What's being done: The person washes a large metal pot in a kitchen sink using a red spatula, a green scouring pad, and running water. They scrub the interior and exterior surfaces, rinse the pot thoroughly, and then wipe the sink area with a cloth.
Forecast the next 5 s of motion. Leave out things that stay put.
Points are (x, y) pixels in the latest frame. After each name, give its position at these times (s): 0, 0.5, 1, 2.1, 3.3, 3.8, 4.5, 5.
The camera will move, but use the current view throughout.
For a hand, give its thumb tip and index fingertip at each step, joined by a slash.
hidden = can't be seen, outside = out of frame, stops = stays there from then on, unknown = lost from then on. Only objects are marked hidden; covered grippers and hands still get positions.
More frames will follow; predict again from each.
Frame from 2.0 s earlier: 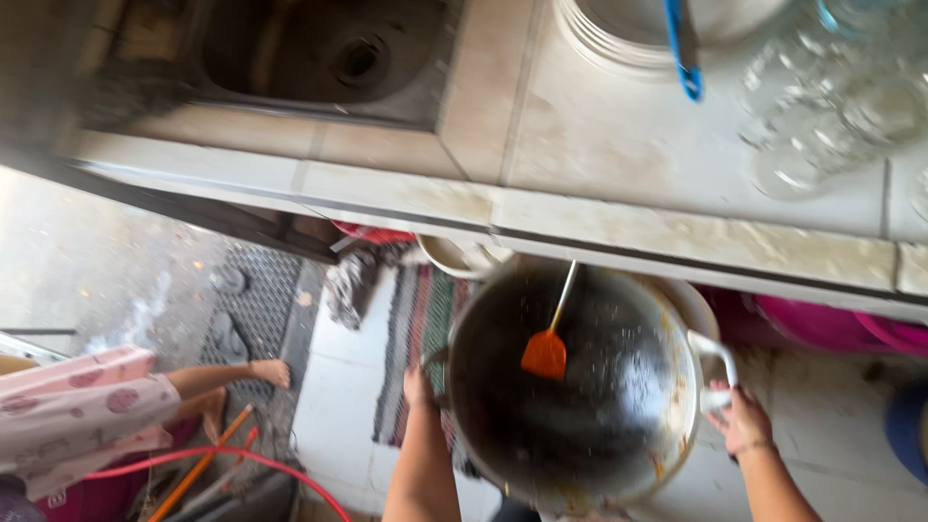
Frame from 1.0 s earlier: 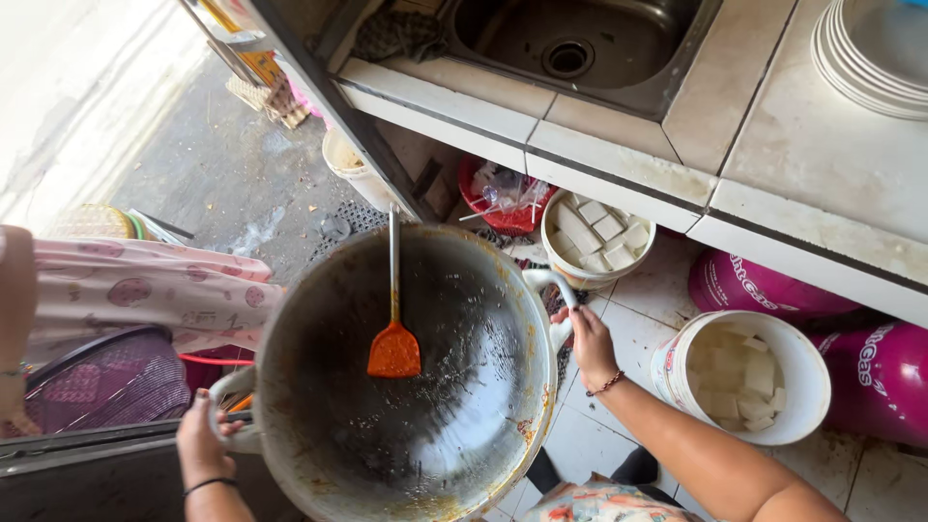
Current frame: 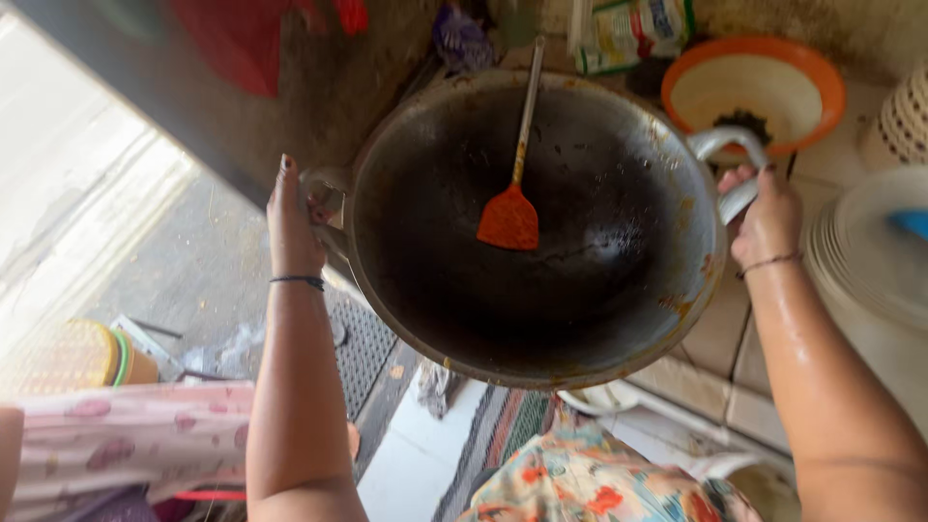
large metal wok: (534, 229) (510, 206) (493, 200) (519, 190) (530, 183) stops
red spatula with metal handle: (516, 180) (516, 180) (516, 180) (516, 180) (516, 180) (535, 162) (572, 199) (570, 176)
left hand: (284, 161)/(303, 178) (307, 110)/(320, 132) (299, 80)/(315, 100) (338, 98)/(352, 113) (512, 163)/(509, 151) (524, 156)/(539, 138) (582, 152)/(573, 149) (589, 113)/(582, 115)
right hand: (769, 170)/(748, 176) (713, 179)/(693, 182) (689, 190)/(671, 192) (699, 178)/(687, 179) unknown

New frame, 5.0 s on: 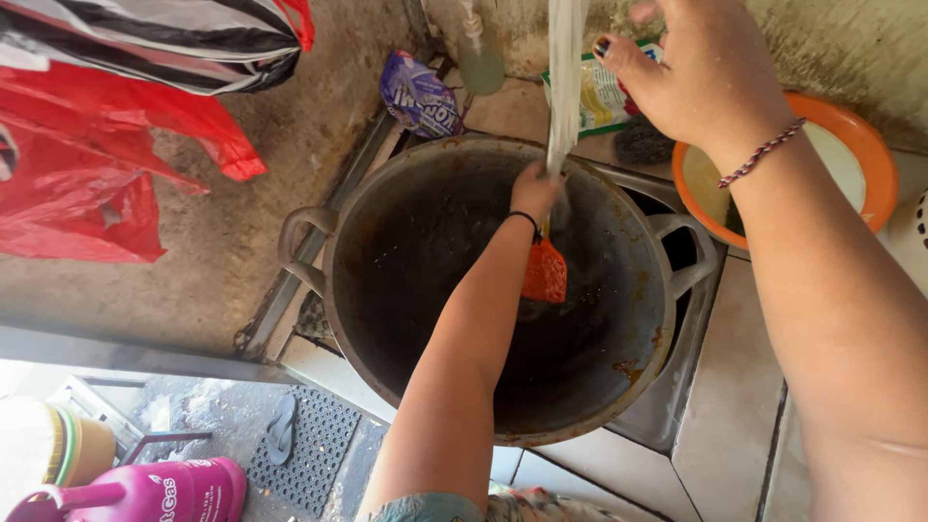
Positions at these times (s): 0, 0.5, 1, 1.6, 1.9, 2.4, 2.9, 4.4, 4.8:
red spatula with metal handle: (547, 239) (553, 240) (553, 257) (496, 296) (458, 281) (466, 269) (489, 296) (491, 304) (544, 286)
left hand: (564, 178)/(556, 175) (574, 197)/(569, 198) (563, 226)/(562, 208) (304, 292)/(304, 269) (292, 314)/(271, 290) (303, 311)/(281, 287) (330, 309)/(301, 276) (315, 363)/(288, 327) (294, 374)/(276, 336)
right hand: (607, 48)/outside (629, 80)/(622, 64) (603, 189)/(591, 194) (564, 316)/(554, 303) (520, 318)/(520, 305) (511, 308)/(518, 303) (553, 323)/(545, 309) (490, 92)/(509, 17) (605, 296)/(588, 287)

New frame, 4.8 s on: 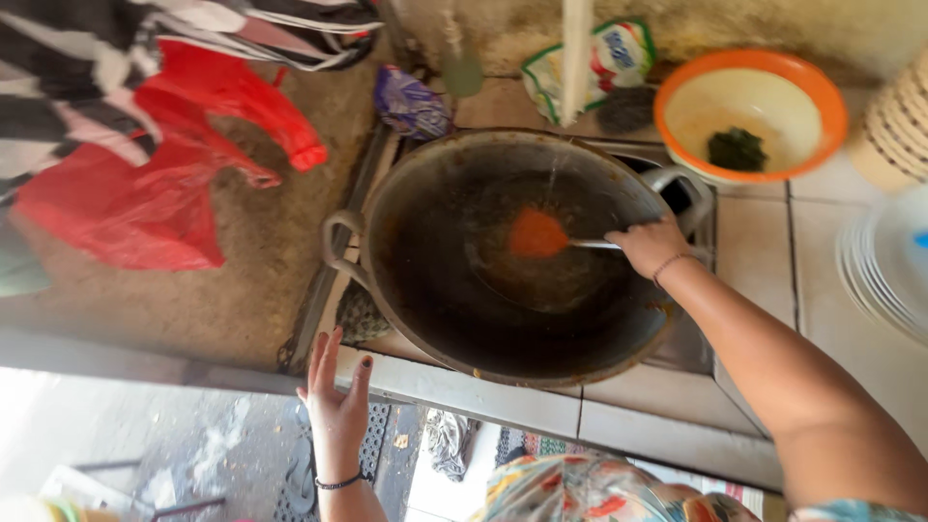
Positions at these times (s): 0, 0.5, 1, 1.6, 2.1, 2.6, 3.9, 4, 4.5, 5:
red spatula with metal handle: (574, 242) (563, 238) (548, 272) (557, 256) (565, 260) (546, 261) (555, 255) (556, 253) (547, 251) (553, 239)
green scouring pad: (737, 149) (737, 149) (737, 149) (708, 155) (669, 144) (540, 216) (575, 196) (573, 192) (563, 218) (573, 196)
left hand: (367, 362)/(338, 331) (343, 347)/(336, 317) (550, 277)/(558, 282) (560, 298)/(551, 276) (581, 302)/(563, 276) (565, 316)/(540, 270) (558, 299)/(543, 259) (556, 296)/(545, 256) (550, 293)/(537, 258) (536, 282)/(527, 258)
right hand: (629, 241)/(609, 239) (620, 269)/(603, 246) (550, 325)/(542, 284) (700, 162)/(696, 135) (661, 129)/(656, 128) (543, 220)/(531, 202) (564, 209)/(572, 192) (566, 210)/(575, 191) (565, 212)/(566, 197) (578, 213)/(580, 204)

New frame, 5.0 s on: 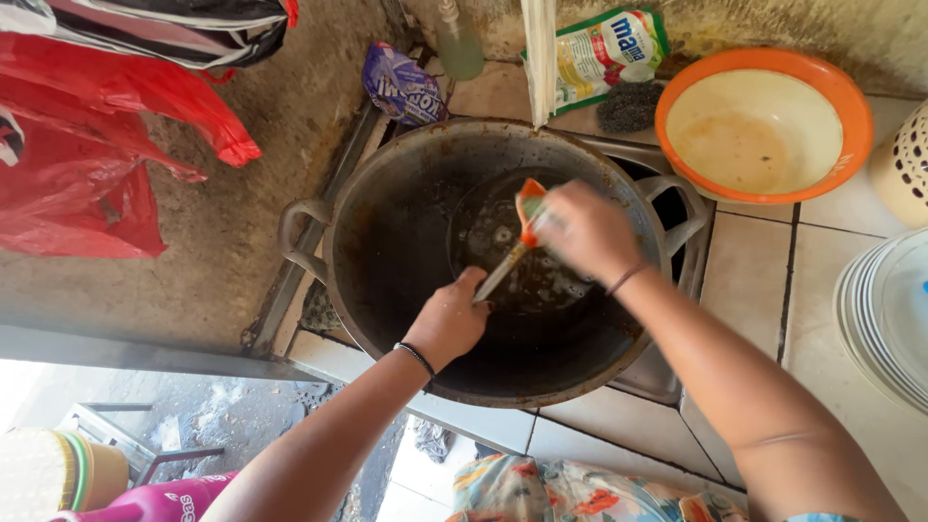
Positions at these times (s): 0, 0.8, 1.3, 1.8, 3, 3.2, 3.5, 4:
red spatula with metal handle: (510, 258) (518, 273) (505, 257) (503, 249) (433, 210) (427, 211) (480, 250) (488, 270)
green scouring pad: (538, 213) (541, 190) (504, 249) (511, 238) (513, 291) (539, 234) (496, 187) (538, 184)
left hand: (487, 302)/(484, 273) (485, 320)/(489, 286) (492, 296)/(494, 286) (502, 290)/(509, 284) (392, 188)/(411, 188) (406, 176)/(403, 176) (502, 215)/(500, 210) (510, 230)/(512, 220)
right hand: (545, 230)/(550, 220) (536, 198)/(548, 188) (508, 252)/(504, 244) (513, 232)/(517, 206) (527, 301)/(509, 261) (535, 231)/(545, 224) (495, 201)/(498, 183) (548, 144)/(544, 147)

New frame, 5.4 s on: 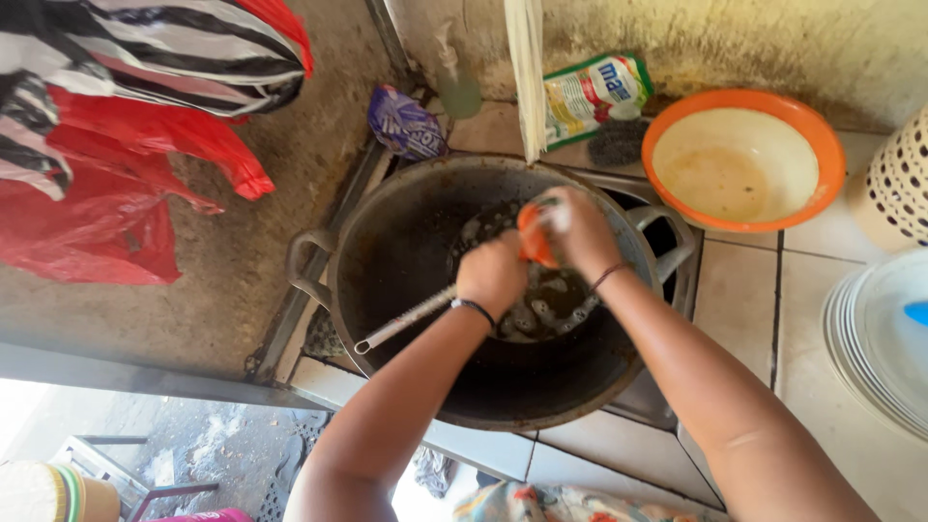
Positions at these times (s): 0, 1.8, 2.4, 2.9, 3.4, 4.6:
red spatula with metal handle: (486, 278) (545, 194) (525, 218) (524, 231) (531, 227) (593, 178)
green scouring pad: (550, 218) hidden (716, 194) stops
left hand: (518, 257)/(512, 253) (550, 182)/(538, 170) (520, 201)/(523, 200) (530, 205)/(528, 206) (536, 198)/(533, 195) (555, 223)/(546, 224)

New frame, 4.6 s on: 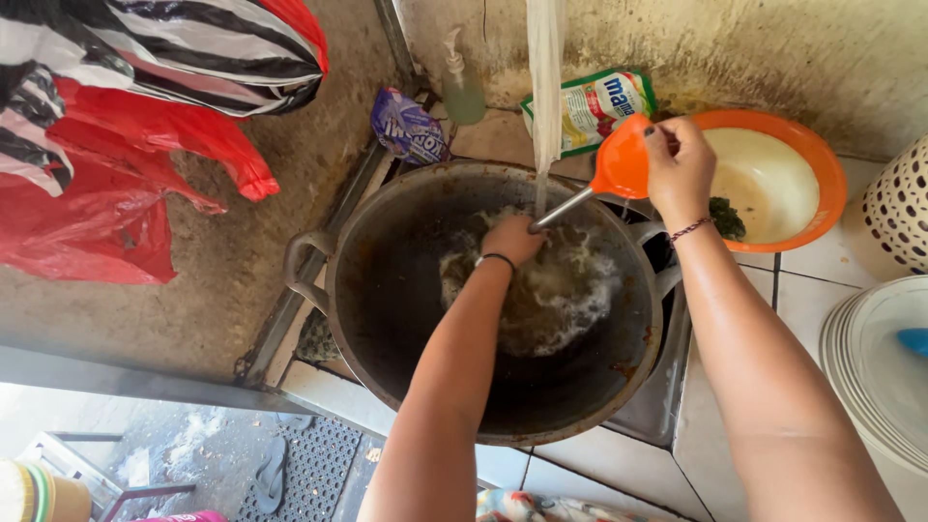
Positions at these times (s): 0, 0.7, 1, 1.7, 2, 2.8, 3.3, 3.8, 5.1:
red spatula with metal handle: (586, 193) (491, 243) (489, 243) (601, 204) (629, 201) (481, 235) (489, 238) (501, 247) outside
left hand: (546, 235)/(538, 235) (446, 254)/(436, 274) (447, 264)/(439, 277) (536, 235)/(527, 231) (562, 229)/(549, 230) (431, 263)/(416, 259) (435, 277)/(423, 274) (427, 277)/(431, 264) (349, 346)/(335, 306)
right hand: (648, 135)/(651, 136) (538, 206)/(535, 211) (531, 195)/(529, 195) (676, 106)/(678, 136) (721, 98)/(711, 137) (520, 190)/(524, 166) (594, 58)/(586, 13) (476, 36)/outside outside

